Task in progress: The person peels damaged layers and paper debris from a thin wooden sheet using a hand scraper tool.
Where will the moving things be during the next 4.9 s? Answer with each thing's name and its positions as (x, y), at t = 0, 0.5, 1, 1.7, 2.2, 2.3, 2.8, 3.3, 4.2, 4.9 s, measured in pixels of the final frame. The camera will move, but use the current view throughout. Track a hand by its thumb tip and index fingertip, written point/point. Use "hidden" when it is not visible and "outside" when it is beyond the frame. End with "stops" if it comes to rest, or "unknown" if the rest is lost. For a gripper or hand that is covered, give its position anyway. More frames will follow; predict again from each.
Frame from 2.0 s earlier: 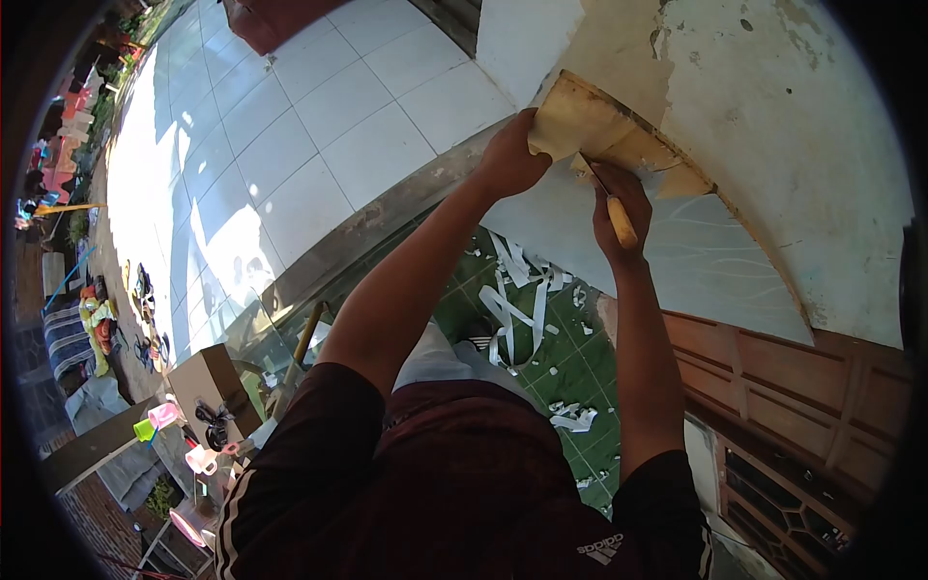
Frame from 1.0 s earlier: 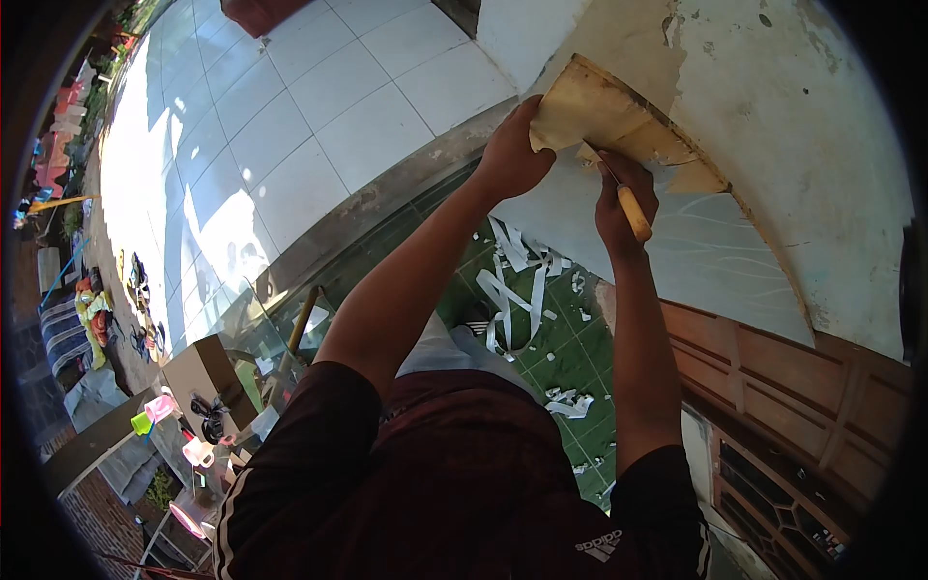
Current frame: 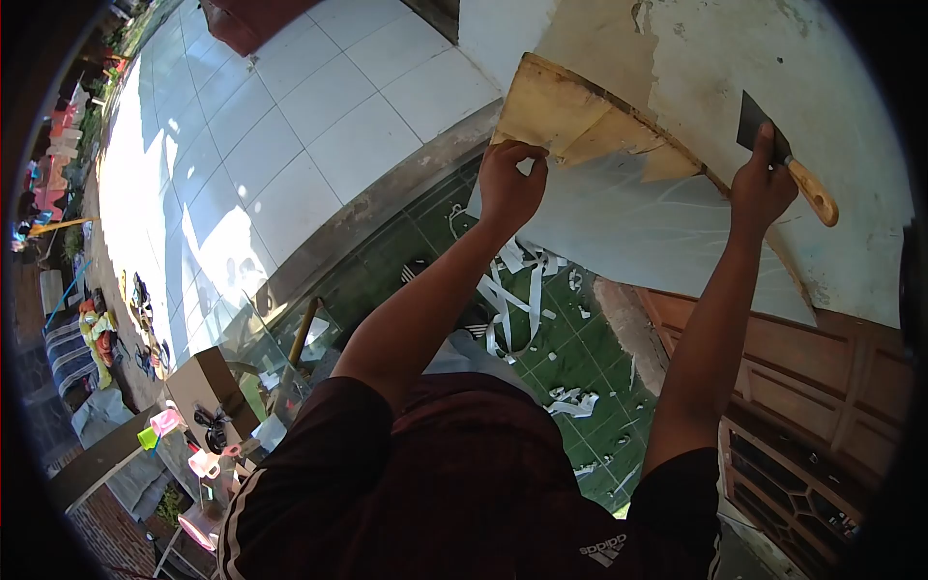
hand scraper with wooden handle: (789, 159) (758, 134) (752, 129) (752, 129) (751, 126) (751, 126) (751, 124) (752, 126) (751, 123) (760, 140)
thin wooden sheet with gray paper covering: (635, 206) (649, 214) (649, 221) (646, 214) stops
left hand: (542, 162)/(542, 156) (551, 200)/(555, 184) (555, 171)/(538, 162) (548, 152)/(539, 142) (549, 140)/(546, 141) (547, 142)/(545, 146) (542, 161)/(540, 165) (542, 163)/(540, 167) (543, 153)/(539, 162) (527, 166)/(519, 170)
right hand: (762, 125)/(756, 129) (732, 116)/(727, 141) (732, 116)/(725, 138) (730, 116)/(725, 138) (728, 114)/(724, 134) (728, 114)/(725, 133) (727, 113)/(725, 134) (728, 113)/(726, 134) (727, 111)/(725, 133) (735, 118)/(735, 125)

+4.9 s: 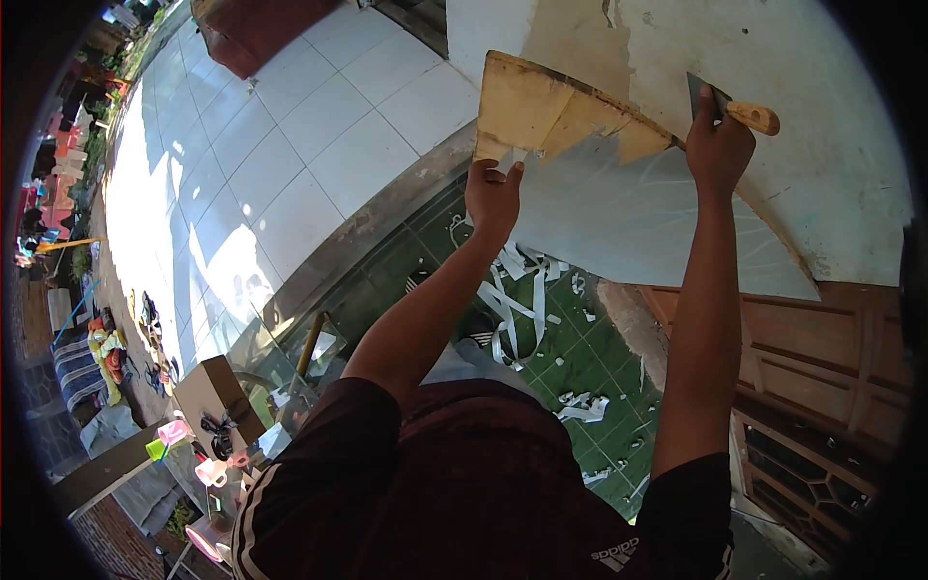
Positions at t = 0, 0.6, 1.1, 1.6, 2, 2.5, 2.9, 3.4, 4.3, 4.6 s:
hand scraper with wooden handle: (729, 107) (727, 102) (728, 101) (728, 100) (729, 101) (728, 100) (729, 102) (718, 198) (561, 171) (559, 170)
thin wooden sheet with gray paper covering: (624, 194) (625, 194) (624, 192) (624, 190) (623, 190) (623, 191) (623, 190) (624, 186) (611, 175) (611, 175)
left hand: (511, 162)/(504, 167) (540, 153)/(535, 158) (530, 170)/(527, 173) (525, 146)/(521, 155) (518, 165)/(518, 176) (538, 166)/(522, 161) (523, 176)/(517, 178) (502, 147)/(469, 114) (525, 143)/(497, 113) (521, 144)/(497, 115)
right hand: (699, 88)/(704, 97) (699, 89)/(704, 103) (696, 85)/(705, 104) (697, 84)/(703, 103) (698, 85)/(703, 101) (696, 85)/(702, 104) (697, 86)/(703, 103) (688, 139)/(695, 128) (550, 157)/(544, 148) (549, 157)/(543, 148)

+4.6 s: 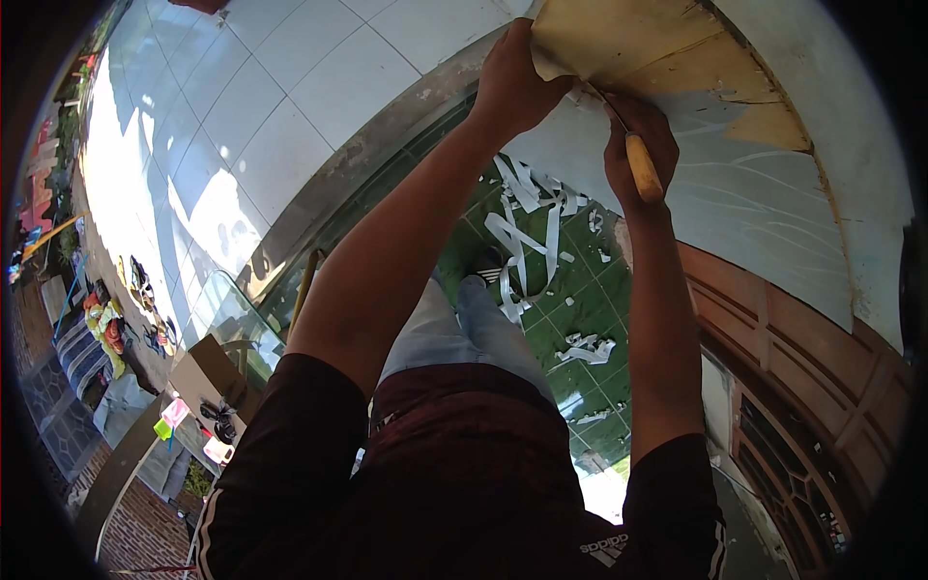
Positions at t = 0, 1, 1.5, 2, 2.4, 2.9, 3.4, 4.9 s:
hand scraper with wooden handle: (628, 133) (882, 163) (872, 140) (870, 136) (866, 131) (863, 119) (870, 131) (863, 108)
thin wooden sheet with gray paper covering: (693, 154) (700, 148) (712, 151) (711, 152) (709, 149) (706, 147) (719, 161) (700, 153)
long white paper strip: hidden (576, 90) (581, 87) (576, 92) (575, 88) (576, 104) (563, 113) (514, 174)
left hand: (574, 84)/(540, 39) (582, 99)/(572, 87) (587, 91)/(580, 88) (566, 119)/(551, 114) (588, 91)/(564, 96) (578, 100)/(570, 112) (567, 119)/(558, 131) (500, 219)/(493, 231)

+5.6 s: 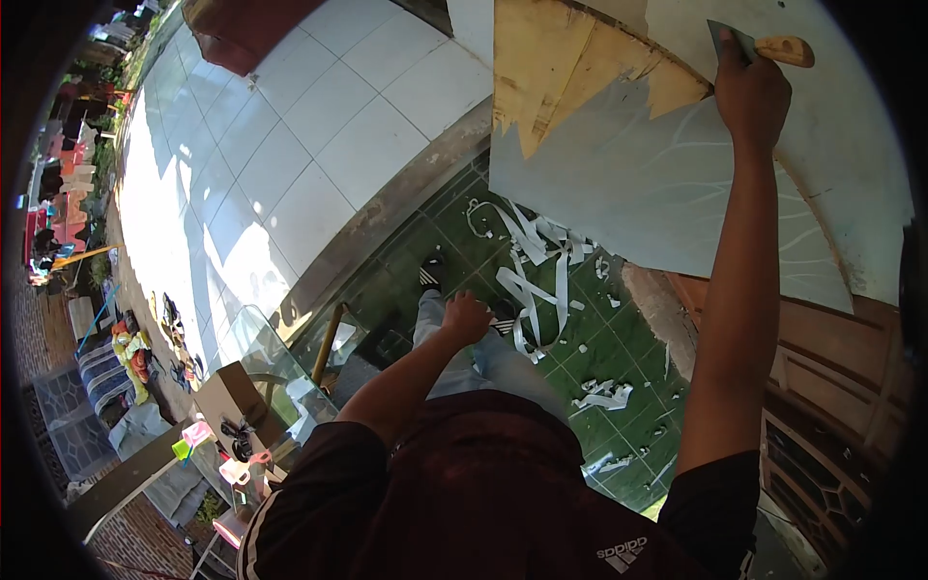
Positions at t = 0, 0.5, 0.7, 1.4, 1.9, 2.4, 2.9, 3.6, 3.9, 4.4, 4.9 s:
hand scraper with wooden handle: (757, 46) (752, 51) (755, 56) (762, 67) (798, 113) (558, 167) (542, 162) (532, 156) (530, 155) (647, 208) (791, 144)
thin wooden sheet with gray paper covering: (647, 152) (656, 143) (651, 134) (644, 130) (639, 130) (634, 129) (594, 138) (642, 149) (649, 165) (645, 178) (640, 183)
left hand: (487, 317)/(482, 314) (597, 335)/(599, 328) (608, 344)/(608, 341) (608, 358)/(630, 354) (498, 125)/(494, 103) (506, 123)/(507, 111) (499, 130)/(507, 94) (502, 140)/(501, 100) (495, 142)/(499, 102) (490, 163)/(483, 148) (506, 157)/(502, 162)
right hand: (722, 32)/(739, 67) (724, 38)/(730, 65) (725, 40)/(732, 70) (726, 45)/(735, 75) (772, 53)/(771, 56) (539, 148)/(540, 138) (529, 144)/(526, 139) (528, 154)/(523, 133) (525, 154)/(521, 134) (617, 159)/(618, 138) (759, 111)/(758, 125)

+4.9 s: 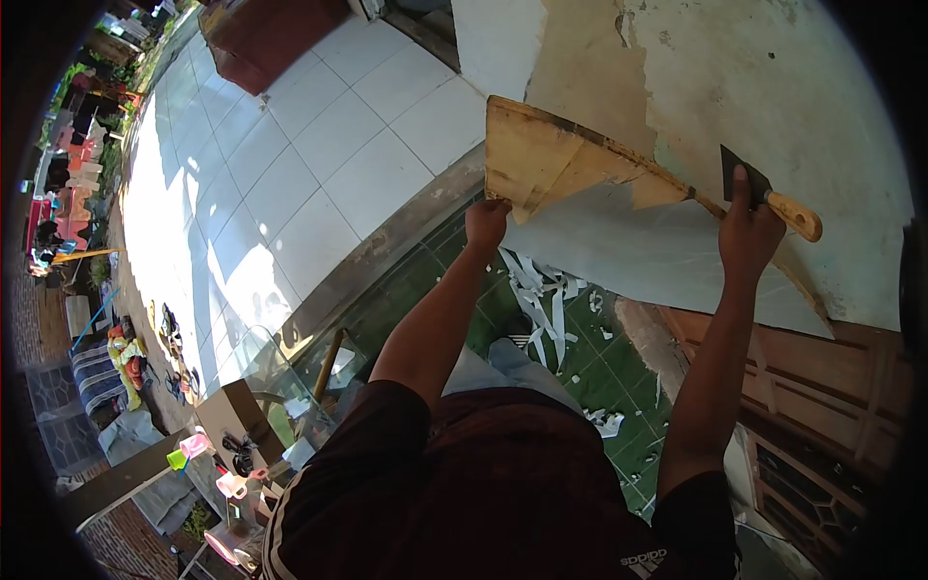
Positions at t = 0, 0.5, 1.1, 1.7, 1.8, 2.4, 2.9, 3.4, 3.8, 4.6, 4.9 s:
hand scraper with wooden handle: (768, 196) (761, 179) (764, 182) (762, 177) (763, 175) (766, 182) (680, 243) (665, 227) (677, 224) stops
thin wooden sheet with gray paper covering: (631, 232) (637, 220) (633, 220) (630, 213) (630, 215) (631, 217) (662, 236) (685, 245) (673, 247) stops
left hand: (509, 203)/(505, 206) (511, 195)/(507, 199) (509, 195)/(506, 194) (489, 276)/(484, 274) (490, 264)/(484, 254) (511, 197)/(511, 196) (574, 205)/(595, 188) (610, 178)/(620, 131) stops
right hand: (740, 168)/(740, 179) (731, 155)/(733, 158) (730, 155)/(734, 160) (730, 152)/(735, 156) (729, 151)/(736, 157) (731, 155)/(737, 156) (657, 213)/(662, 196) (655, 204)/(660, 188) (657, 201)/(663, 184) (658, 204)/(662, 185) (653, 197)/(658, 181)

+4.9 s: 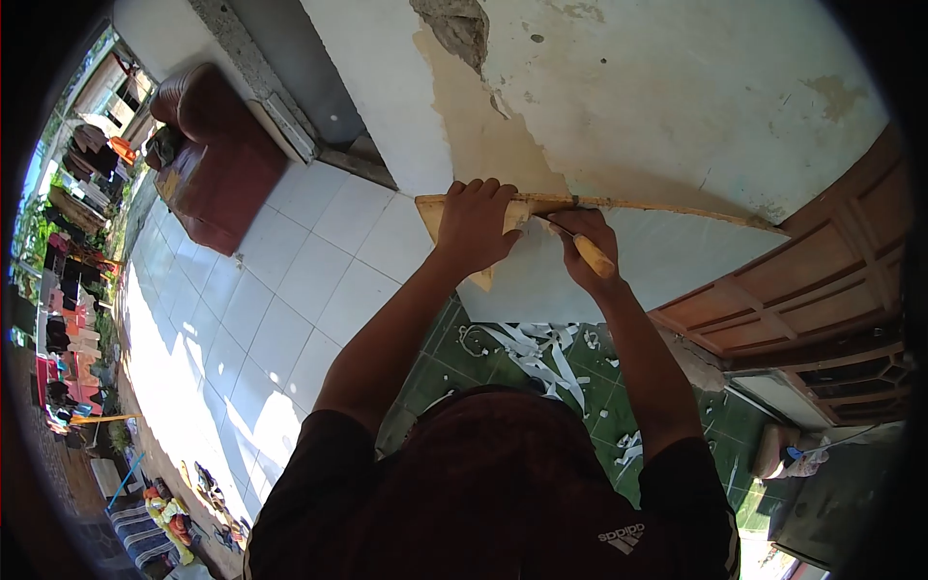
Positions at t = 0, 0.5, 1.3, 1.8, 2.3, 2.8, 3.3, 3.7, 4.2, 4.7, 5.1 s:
hand scraper with wooden handle: (579, 239) (568, 237) (568, 230) (560, 233) (687, 172) (686, 160) (576, 233) (574, 236) (573, 232) (570, 231) (566, 236)
thin wooden sheet with gray paper covering: (589, 261) (587, 256) (579, 255) (575, 254) (574, 252) (586, 252) (586, 252) (569, 251) (578, 256) stops
left hand: (516, 234)/(511, 194) (511, 236)/(511, 191) (507, 231)/(510, 193) (495, 217)/(510, 194) (501, 221)/(513, 209) (505, 224)/(512, 220) (500, 230)/(481, 237) (510, 237)/(495, 243) (505, 230)/(495, 236) (504, 232)/(490, 241) (506, 238)/(492, 245)
right hand: (555, 230)/(550, 217) (545, 223)/(541, 215) (544, 226)/(540, 216) (542, 230)/(535, 219) (650, 151)/(646, 157) (657, 147)/(659, 169) (557, 228)/(552, 216) (558, 228)/(548, 217) (549, 224)/(546, 217) stops

